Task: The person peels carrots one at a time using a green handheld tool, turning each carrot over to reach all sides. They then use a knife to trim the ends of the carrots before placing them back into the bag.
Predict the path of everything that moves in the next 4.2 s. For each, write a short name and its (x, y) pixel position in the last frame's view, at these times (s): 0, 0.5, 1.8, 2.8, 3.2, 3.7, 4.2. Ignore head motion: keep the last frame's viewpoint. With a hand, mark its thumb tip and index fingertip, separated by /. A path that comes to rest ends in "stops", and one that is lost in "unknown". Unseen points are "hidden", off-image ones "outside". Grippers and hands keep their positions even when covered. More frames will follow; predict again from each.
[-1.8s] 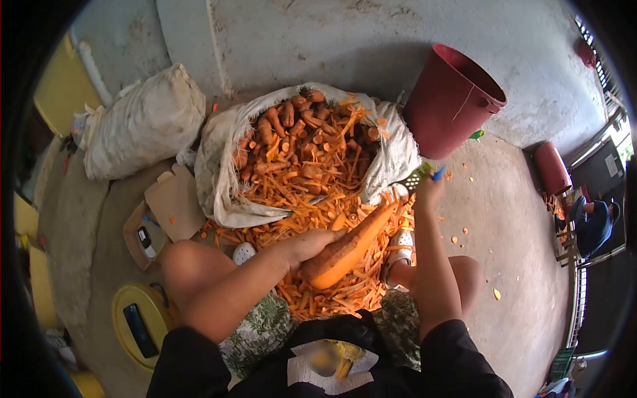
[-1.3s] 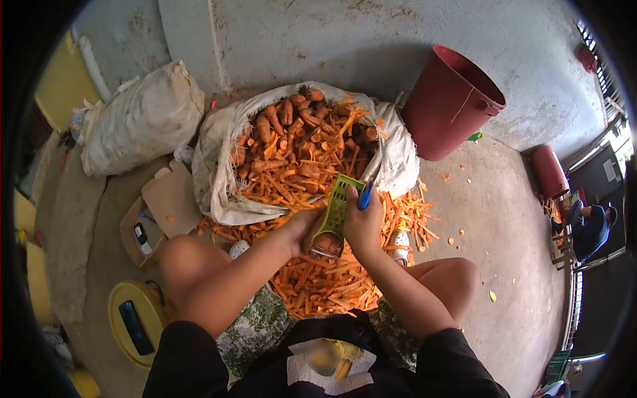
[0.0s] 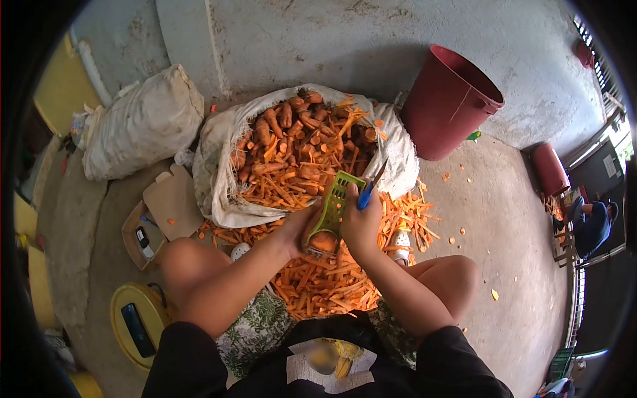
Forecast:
green peeler with grater holes: (334, 209) (403, 174) (412, 172) (414, 169) (329, 209) (408, 168) (334, 208)
blue-handled knife: (370, 187) (439, 168) (441, 168) (442, 168) (356, 188) (438, 163) (360, 184)
left hand: (320, 200)/(338, 207) (327, 210)/(343, 227) (329, 212)/(339, 229) (333, 212)/(341, 229) (319, 200)/(334, 212) (330, 211)/(338, 228) (321, 205)/(337, 217)
right hand: (350, 184)/(353, 193) (420, 166)/(414, 170) (424, 165)/(420, 172) (431, 162)/(429, 165) (341, 184)/(346, 187) (426, 158)/(422, 161) (351, 186)/(354, 187)

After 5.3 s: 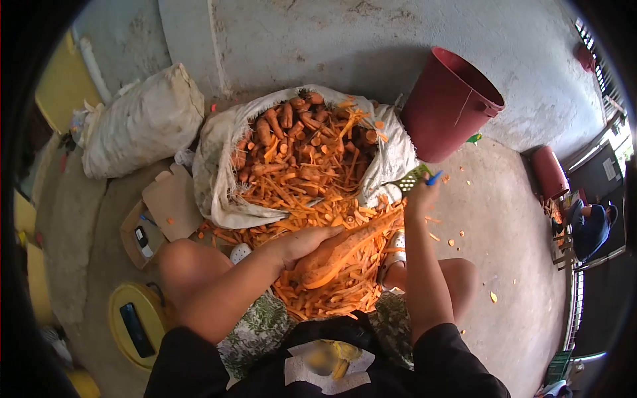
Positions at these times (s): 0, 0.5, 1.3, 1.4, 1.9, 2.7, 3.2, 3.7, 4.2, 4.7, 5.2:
large carrot: (340, 251) (319, 222) (323, 224) (321, 219) (318, 223) (327, 234) (314, 243) (320, 225) (322, 245) (331, 247) (323, 206)
green peeler with grater holes: (411, 179) (336, 205) (370, 179) (361, 186) (337, 205) (403, 178) (334, 206) (370, 186) (352, 190) (413, 179) (370, 233)
blue-handled knife: (435, 177) (379, 185) (409, 169) (398, 172) (383, 183) (436, 174) (368, 191) (415, 175) (379, 181) (438, 178) (366, 198)
left hand: (336, 225)/(346, 244) (321, 200)/(336, 210) (321, 202)/(333, 217) (316, 194)/(331, 208) (317, 197)/(337, 204) (326, 213)/(337, 230) (321, 209)/(335, 223) (321, 205)/(334, 223) (332, 215)/(342, 236) (337, 259)/(342, 240) (326, 233)/(319, 207)
right hand: (426, 171)/(424, 176) (353, 183)/(350, 186) (387, 165)/(384, 169) (378, 168)/(376, 177) (357, 182)/(352, 191) (421, 170)/(415, 173) (353, 186)/(354, 194) (390, 170)/(382, 178) (370, 173)/(370, 178) (426, 173)/(421, 178) (366, 213)/(367, 209)

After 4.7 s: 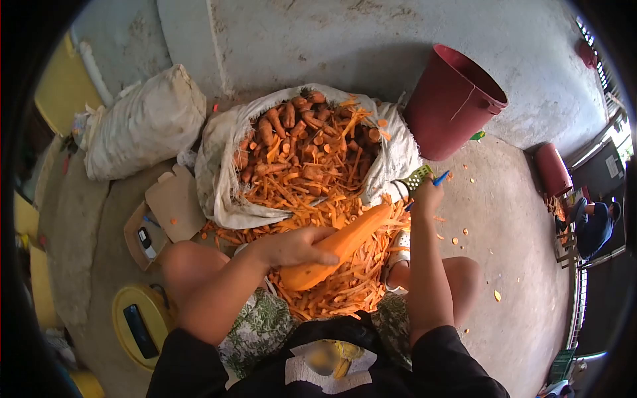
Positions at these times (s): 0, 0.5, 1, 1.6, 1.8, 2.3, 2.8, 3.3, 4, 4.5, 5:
large carrot: (333, 249) (326, 207) (330, 210) (335, 210) (331, 210) (332, 223) (326, 206) (327, 211) (331, 204) (323, 255) (392, 219)
green peeler with grater holes: (416, 178) (373, 233) (369, 238) (337, 265) (349, 253) (361, 245) (366, 245) (366, 241) (372, 229) (352, 267) (414, 214)
blue-handled knife: (442, 177) (369, 198) (363, 202) (358, 199) (357, 198) (368, 193) (348, 207) (355, 206) (381, 186) (346, 224) (435, 218)
left hand: (340, 261)/(345, 241) (329, 234)/(322, 208) (331, 231)/(319, 213) (346, 214)/(348, 204) (326, 198)/(325, 184) (320, 257)/(321, 233) (326, 233)/(325, 201) (324, 236)/(327, 204) (329, 226)/(331, 196) (318, 273)/(312, 253) (307, 245)/(296, 228)
right hand: (430, 172)/(424, 177) (369, 213)/(370, 209) (365, 213)/(371, 218) (318, 225)/(308, 212) (337, 209)/(321, 203) (356, 206)/(355, 209) (361, 220)/(363, 215) (360, 215)/(361, 212) (364, 196)/(367, 203) (337, 244)/(330, 251) (407, 215)/(397, 212)

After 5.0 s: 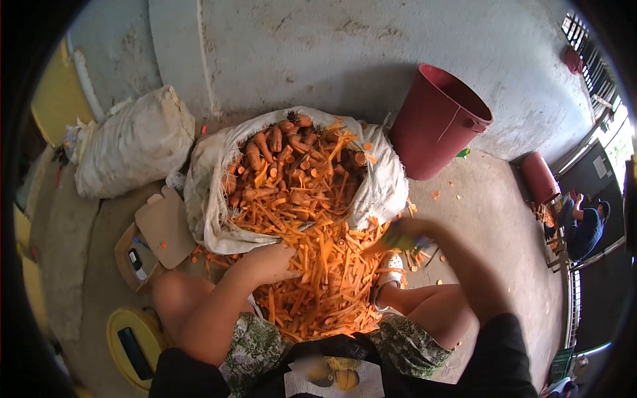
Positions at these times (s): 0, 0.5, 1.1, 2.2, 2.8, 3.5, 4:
large carrot: (378, 246) (454, 90) hidden hidden hidden hidden hidden
green peeler with grater holes: (400, 241) (456, 162) (426, 224) (425, 224) (411, 213) (363, 252) (392, 214)
blue-handled knife: (420, 244) (475, 131) (420, 199) (418, 206) (416, 192) (371, 207) (414, 181)
carrot with a dark blemish: (300, 198) (300, 198) (300, 198) (303, 198) (350, 177) (338, 281) hidden
left hand: (297, 276)/(286, 258) (297, 270)/(286, 256) (287, 277)/(278, 275) (301, 218)/(307, 211) (340, 188)/(336, 161) (331, 255)/(337, 259) (305, 240)/(303, 239)
right hand: (393, 242)/(383, 239) (459, 138)/(454, 137) (422, 206)/(423, 205) (420, 211)/(423, 213) (410, 199)/(409, 199) (358, 231)/(352, 236) (396, 193)/(389, 196)

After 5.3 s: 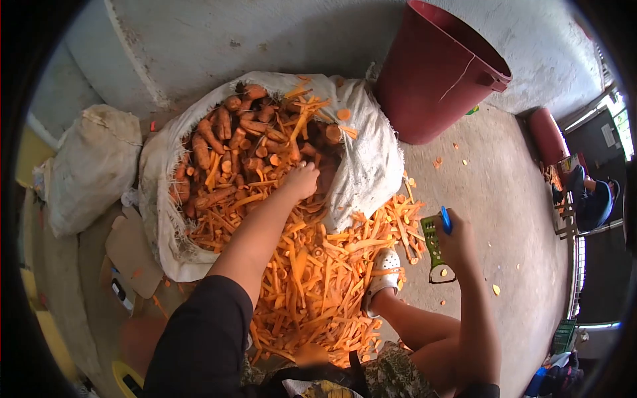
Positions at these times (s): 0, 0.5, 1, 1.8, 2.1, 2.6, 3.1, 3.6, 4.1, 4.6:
green peeler with grater holes: (435, 246) (432, 247) (434, 249) (428, 231) (403, 215) (341, 232) (349, 224) (246, 272) (375, 247) (445, 301)
blue-handled knife: (446, 218) (444, 226) (442, 229) (438, 201) (427, 189) (357, 207) (363, 197) (246, 236) (397, 221) (493, 261)
open white sack of carrots: (269, 169) (269, 169) (276, 170) (267, 170) (251, 180) (253, 187) (247, 186) (242, 182) (248, 193) (242, 200)
left hand: (313, 184)/(313, 176) (322, 142)/(322, 126) (348, 144)/(340, 126) (319, 180)/(323, 182) (273, 248)/(278, 243) (266, 270)/(270, 268) (255, 266)/(259, 267) (198, 227)/(205, 227) (307, 237)/(301, 226) (262, 242)/(258, 230)
right hand: (438, 222)/(442, 221) (436, 232)/(439, 225) (437, 233)/(441, 227) (431, 209)/(434, 209) (404, 196)/(399, 200) (346, 212)/(344, 213) (352, 206)/(350, 210) (250, 247)/(262, 248) (382, 229)/(378, 231) (459, 267)/(450, 268)

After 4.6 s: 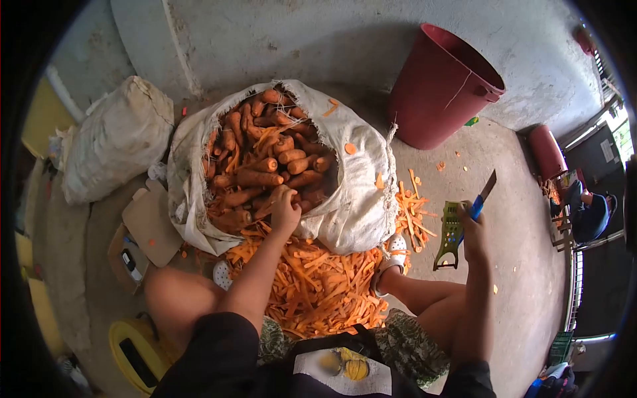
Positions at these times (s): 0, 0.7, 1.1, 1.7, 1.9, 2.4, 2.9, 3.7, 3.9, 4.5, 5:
green peeler with grater holes: (451, 232) (431, 233) (369, 247) (337, 285) (375, 230) (333, 288) (378, 238) (342, 275) (343, 267) (342, 270) (338, 280)
blue-handled knife: (482, 198) (461, 198) (415, 212) (380, 249) (409, 216) (376, 255) (430, 217) (391, 241) (383, 238) (377, 242) (376, 253)
medium carrot: (273, 203) (304, 195) (331, 299) (329, 308) (339, 312) (327, 309) (325, 290) (332, 300) (334, 296) (333, 296) (330, 300)
left hand: (297, 204)/(294, 193) (286, 195)/(291, 193) (334, 298)/(352, 278) (318, 273)/(340, 279) (337, 292)/(354, 297) (325, 276)/(343, 283) (323, 270)/(342, 277) (329, 265)/(349, 271) stops
right hand: (458, 203)/(452, 206) (443, 203)/(440, 214) (387, 224)/(380, 224) (356, 254)/(352, 262) (394, 213)/(391, 222) (353, 258)/(355, 268) (404, 216)/(395, 228) (366, 244)/(364, 258) (368, 237)/(367, 246) (362, 240)/(363, 247) (359, 251)/(360, 260)

